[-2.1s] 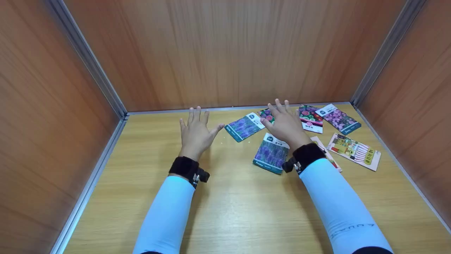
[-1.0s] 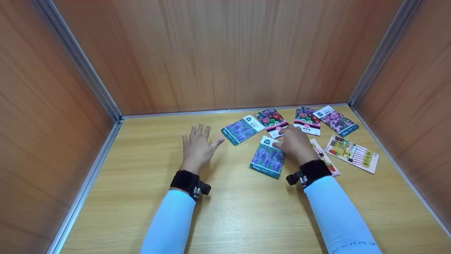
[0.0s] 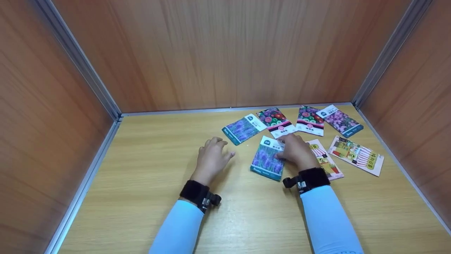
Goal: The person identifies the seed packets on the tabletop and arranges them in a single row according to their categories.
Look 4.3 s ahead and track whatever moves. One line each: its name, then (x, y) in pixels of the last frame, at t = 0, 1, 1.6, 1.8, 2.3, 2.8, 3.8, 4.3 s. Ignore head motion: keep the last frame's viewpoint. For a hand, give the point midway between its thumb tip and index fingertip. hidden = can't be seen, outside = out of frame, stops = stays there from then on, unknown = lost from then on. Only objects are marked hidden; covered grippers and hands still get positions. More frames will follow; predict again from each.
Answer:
lavender seed packet: (268, 158) (249, 157) (243, 142) (239, 135) (241, 128) (242, 124) (242, 124) (232, 129)
left hand: (227, 149) (234, 151) (227, 144) (224, 139) (223, 133) (224, 133) (223, 133) (213, 134)
right hand: (273, 149) (252, 140) (253, 128) (250, 136) (251, 138) (252, 134) (253, 134) (250, 137)

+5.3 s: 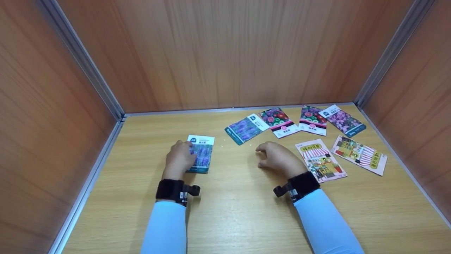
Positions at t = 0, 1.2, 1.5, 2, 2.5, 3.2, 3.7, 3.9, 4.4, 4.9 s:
lavender seed packet: (199, 154) (170, 147) stops
lavender seed packet: (247, 129) (247, 129) (247, 129) (247, 129) (247, 129) (247, 129) (247, 128) (247, 127) (221, 139) (206, 145)
left hand: (190, 153) (170, 154) (170, 154) (167, 154) (174, 147) (217, 147) (241, 145) (238, 147) (221, 157) (209, 159)
right hand: (254, 158) (253, 157) (253, 157) (252, 156) (253, 156) (276, 146) stops

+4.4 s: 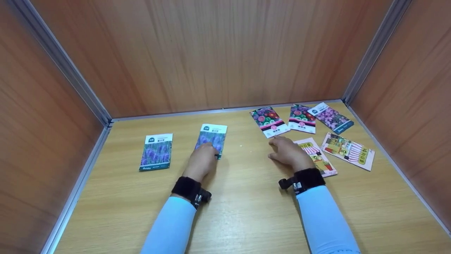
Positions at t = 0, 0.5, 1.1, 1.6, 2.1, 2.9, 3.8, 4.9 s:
lavender seed packet: (211, 141) (195, 148) (186, 149) stops
pink seed packet with striped awning: (312, 158) (312, 158) (312, 158) (311, 159) (311, 159) (286, 161) (241, 157) (232, 156)
left hand: (212, 159) (200, 162) (191, 164) (189, 162) (192, 157) (206, 157) (230, 169) (226, 170)
right hand: (266, 149) (266, 149) (276, 147) (294, 155) (296, 155) (273, 158) (243, 157) (242, 158)

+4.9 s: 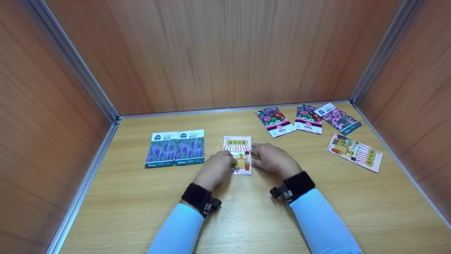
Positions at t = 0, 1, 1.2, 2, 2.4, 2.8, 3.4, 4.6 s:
pink seed packet with striped awning: (237, 155) (224, 146) (221, 145) stops
pink seed packet with striped awning: (354, 152) (354, 152) (354, 152) (355, 153) (337, 156) (316, 159) (278, 160) (263, 151)
left hand: (231, 169) (217, 160) (214, 160) stops
right hand: (247, 157) (296, 142) (295, 142) (320, 147) (314, 156) (295, 156) (261, 159) (264, 154)

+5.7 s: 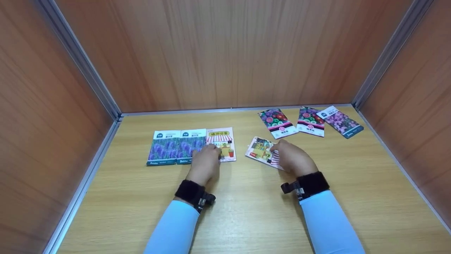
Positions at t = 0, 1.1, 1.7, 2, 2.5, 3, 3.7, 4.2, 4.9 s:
pink seed packet with striped awning: (269, 153) (267, 157) (257, 149) (250, 148) (249, 146) (247, 143) stops
right hand: (272, 157) (259, 166) (257, 162) (253, 159) (253, 160) (250, 159) (249, 158) (263, 146) (267, 139)

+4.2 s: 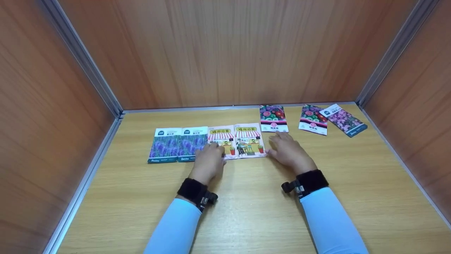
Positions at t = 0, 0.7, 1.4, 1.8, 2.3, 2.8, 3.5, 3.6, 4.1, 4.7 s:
multicolored flower seed packet: (273, 119) (274, 118) (277, 135) stops
multicolored flower seed packet: (314, 120) (314, 120) (314, 120) (314, 120) (314, 120) (314, 120) (314, 120) (313, 119) (310, 122) (308, 130)
right hand: (265, 144) (269, 138) (278, 151) (274, 146) (272, 148) (271, 149) (289, 134) (293, 134) (301, 137) (303, 144)

